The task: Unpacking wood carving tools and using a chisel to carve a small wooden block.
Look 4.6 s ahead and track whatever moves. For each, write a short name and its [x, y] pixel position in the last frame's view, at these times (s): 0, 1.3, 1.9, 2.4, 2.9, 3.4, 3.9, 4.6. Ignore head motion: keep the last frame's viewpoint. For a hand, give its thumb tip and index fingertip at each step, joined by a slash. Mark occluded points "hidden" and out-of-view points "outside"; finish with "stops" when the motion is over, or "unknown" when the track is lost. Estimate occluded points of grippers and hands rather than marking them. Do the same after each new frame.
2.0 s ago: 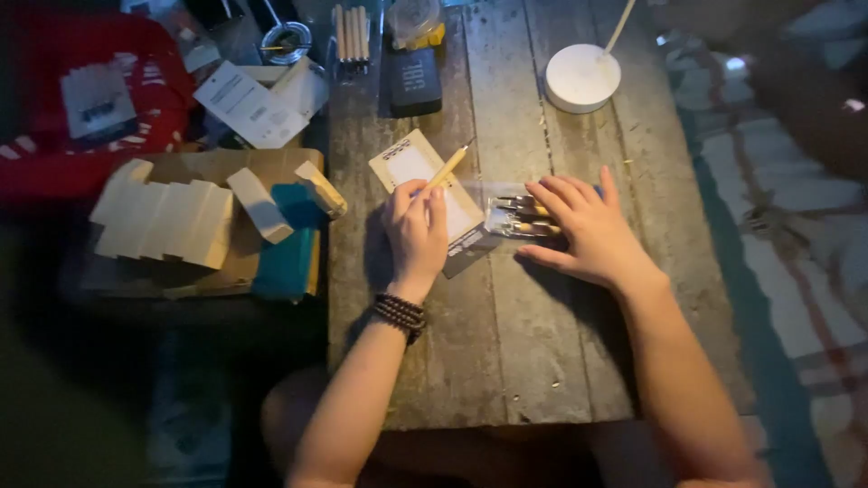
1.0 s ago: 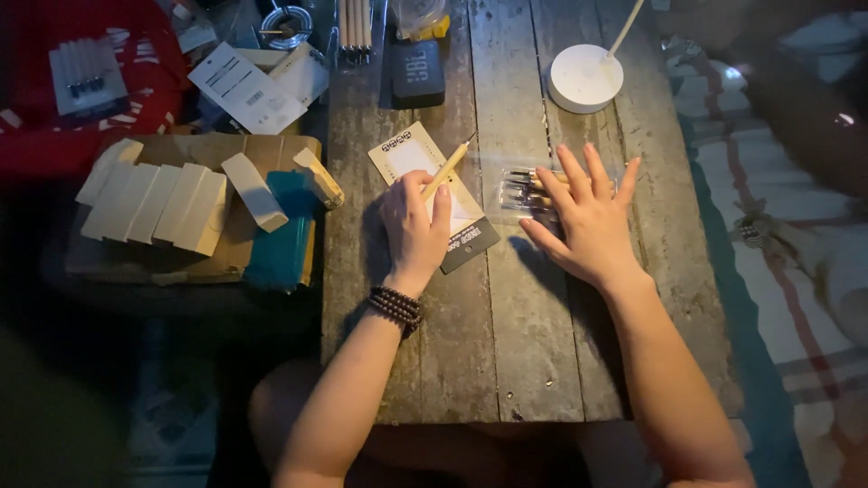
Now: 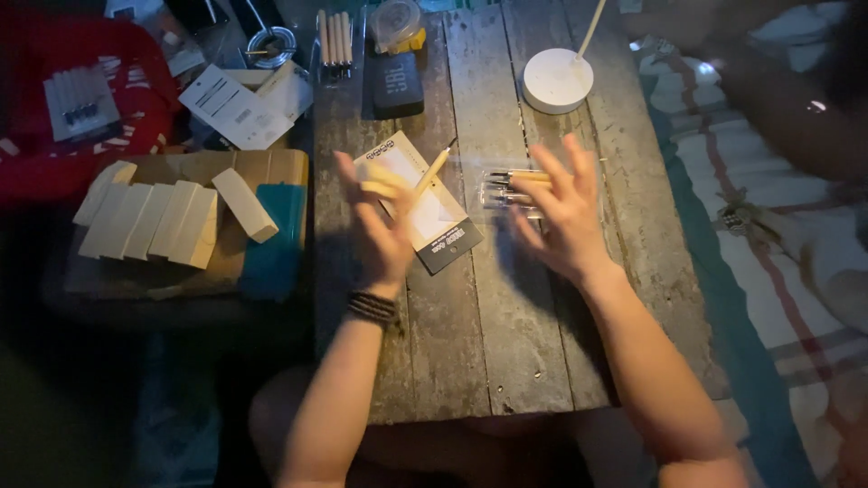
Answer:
wooden-handled carving chisel: [433, 172] [421, 153] [402, 160] [401, 177] [394, 186] [381, 198] [395, 183] [450, 201]
small partly carved wooden block: [385, 183] [465, 229] [448, 248] [456, 247] [462, 268] [455, 254] stops
left hand: [391, 188]/[354, 161] [401, 186]/[400, 179] [371, 175]/[374, 172] [357, 174]/[367, 166] [348, 172]/[362, 168] [337, 176]/[361, 177] [344, 173]/[369, 175] [427, 197]/[432, 195]
right hand: [512, 207]/[512, 183] [496, 247]/[476, 217] [478, 265]/[469, 230] [479, 274]/[479, 242] [494, 280]/[460, 231] [486, 257]/[493, 234] [555, 191]/[561, 185] [502, 210]/[492, 190]

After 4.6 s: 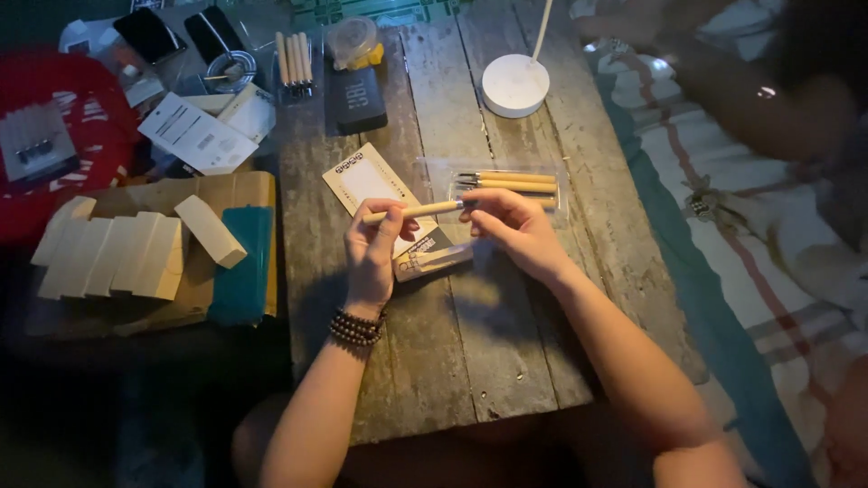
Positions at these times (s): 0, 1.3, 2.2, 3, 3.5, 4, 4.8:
right hand: [470, 215]/[459, 195] [492, 204]/[479, 200] [489, 200]/[480, 205] [485, 203]/[479, 208] stops

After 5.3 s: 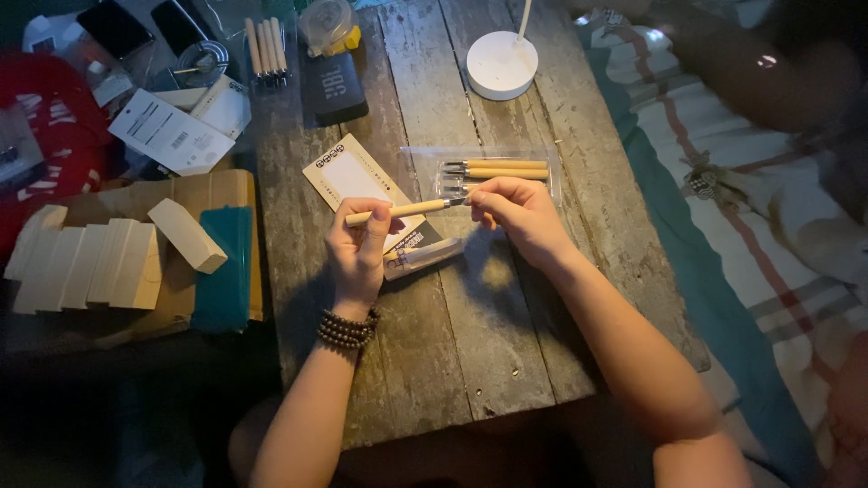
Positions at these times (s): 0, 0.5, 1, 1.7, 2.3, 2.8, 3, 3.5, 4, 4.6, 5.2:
left hand: [382, 205]/[386, 207] [384, 206]/[388, 206] [376, 200]/[386, 204] [373, 198]/[385, 203] [371, 199]/[381, 202] [375, 199]/[385, 202] [379, 202]/[387, 205] [369, 196]/[380, 201] [372, 198]/[381, 200] [390, 202]/[396, 202] [359, 197]/[371, 195]
right hand: [475, 193]/[468, 200] [474, 196]/[468, 201] [474, 197]/[470, 205] [475, 197]/[468, 205] [469, 203]/[466, 205] [466, 205]/[461, 212] [471, 200]/[466, 209] [475, 190]/[473, 195] [466, 203]/[462, 204] [485, 195]/[479, 196] [486, 182]/[488, 182]

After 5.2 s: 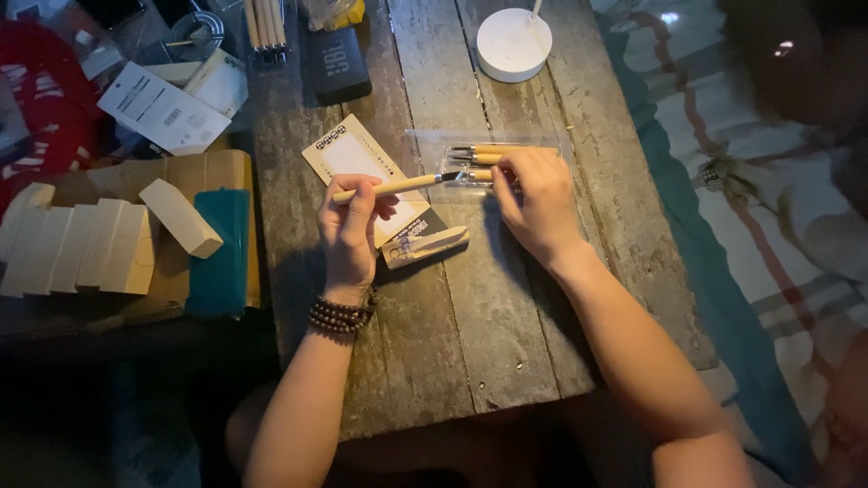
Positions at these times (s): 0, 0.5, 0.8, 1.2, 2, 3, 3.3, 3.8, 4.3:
wooden-handled carving chisel: [396, 187] [389, 178] [385, 180] [388, 181] [412, 191] [380, 167] [376, 171] [360, 166] [382, 218]
wooden-handled carving chisel: [481, 175] [481, 175] [481, 175] [481, 175] hidden [485, 177] [498, 158] [500, 177] [503, 202]
left hand: [362, 183]/[375, 181] [349, 184]/[367, 177] [346, 184]/[365, 177] [348, 183]/[364, 179] [385, 189]/[395, 186] [377, 185]/[367, 165] [370, 182]/[362, 175] [353, 168]/[348, 162] [394, 221]/[390, 195]
right hand: [495, 170]/[497, 170] [496, 178]/[497, 170] [502, 169]/[505, 165] [531, 157]/[524, 152] [475, 184]/[471, 179] [495, 178]/[505, 176] [496, 162]/[494, 154] [524, 200]/[493, 158] [499, 195]/[479, 203]

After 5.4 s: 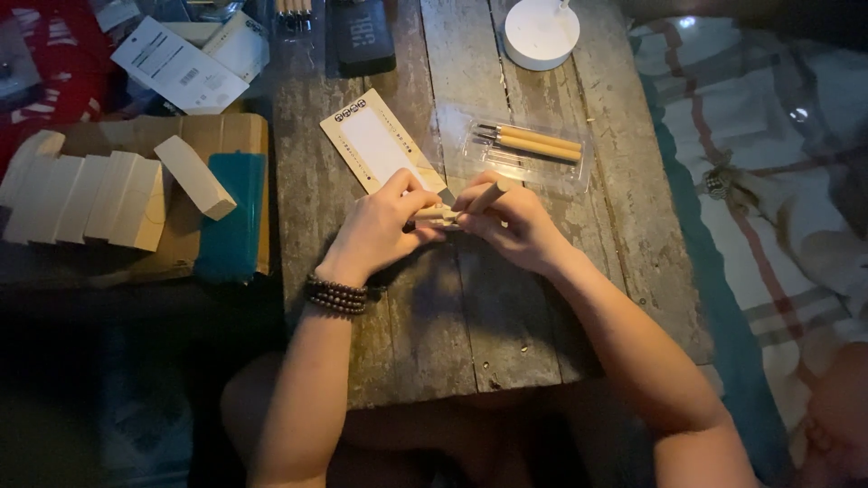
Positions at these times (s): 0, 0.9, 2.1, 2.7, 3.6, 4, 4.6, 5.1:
wooden-handled carving chisel: [423, 214] [425, 216] [361, 155] [340, 161] [515, 142] [490, 115] [442, 48] [464, 87]
wooden-handled carving chisel: [484, 199] [487, 198] [472, 193] [464, 190] hidden hidden [465, 193] [468, 197]
left hand: [433, 236]/[442, 204] [438, 236]/[446, 203] [374, 162]/[363, 127] [352, 148]/[394, 140] [535, 155]/[520, 140] [526, 135]/[503, 128] [507, 92]/[498, 93] [510, 129]/[498, 139]
right hand: [459, 220]/[468, 222] [464, 214]/[462, 210] [450, 214]/[455, 219] [449, 214]/[454, 216] [457, 221]/[459, 210] [451, 221]/[450, 212] [452, 216]/[459, 223] [459, 217]/[463, 221]

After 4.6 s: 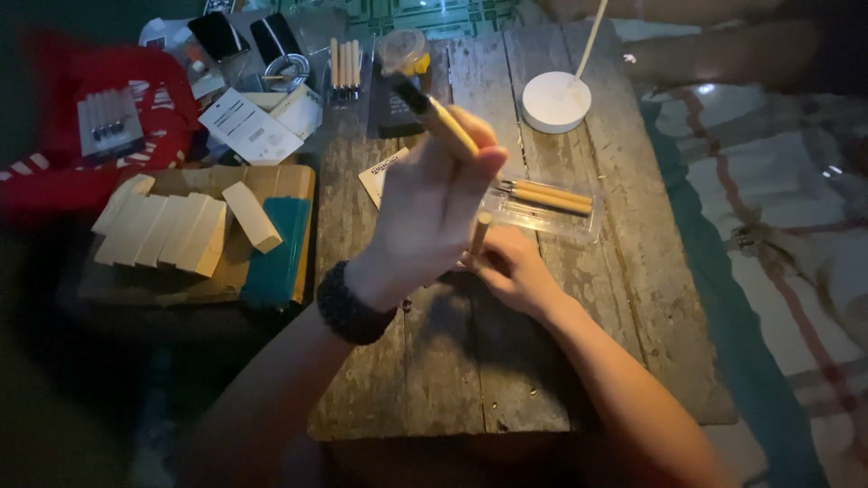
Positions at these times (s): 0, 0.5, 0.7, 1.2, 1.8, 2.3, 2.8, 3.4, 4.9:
wooden-handled carving chisel: [445, 122] [463, 150] [455, 171] [517, 148] [513, 153] [514, 122] [535, 139] [428, 120] [401, 93]
small partly carved wooden block: [461, 266] [462, 265] [462, 265] [462, 265] [464, 261] [458, 259] [459, 261] [454, 257] [413, 260]
wooden-handled carving chisel: [479, 237] [480, 240] [477, 240] [486, 246] [496, 252] hidden hidden [489, 225] [428, 234]
left hand: [491, 155]/[492, 154] [498, 183]/[493, 191] [486, 192]/[497, 176] [566, 156]/[533, 197] [567, 146]/[560, 200] [537, 120]/[533, 120] [579, 130]/[541, 181] [471, 107]/[473, 156] [414, 154]/[425, 163]
right hand: [466, 258]/[472, 264] [472, 258]/[475, 262] [463, 256]/[468, 260] [470, 252]/[472, 258] [481, 243]/[476, 246] [470, 250]/[474, 252] [470, 251]/[471, 251] [469, 246]/[473, 252] [420, 252]/[430, 259]

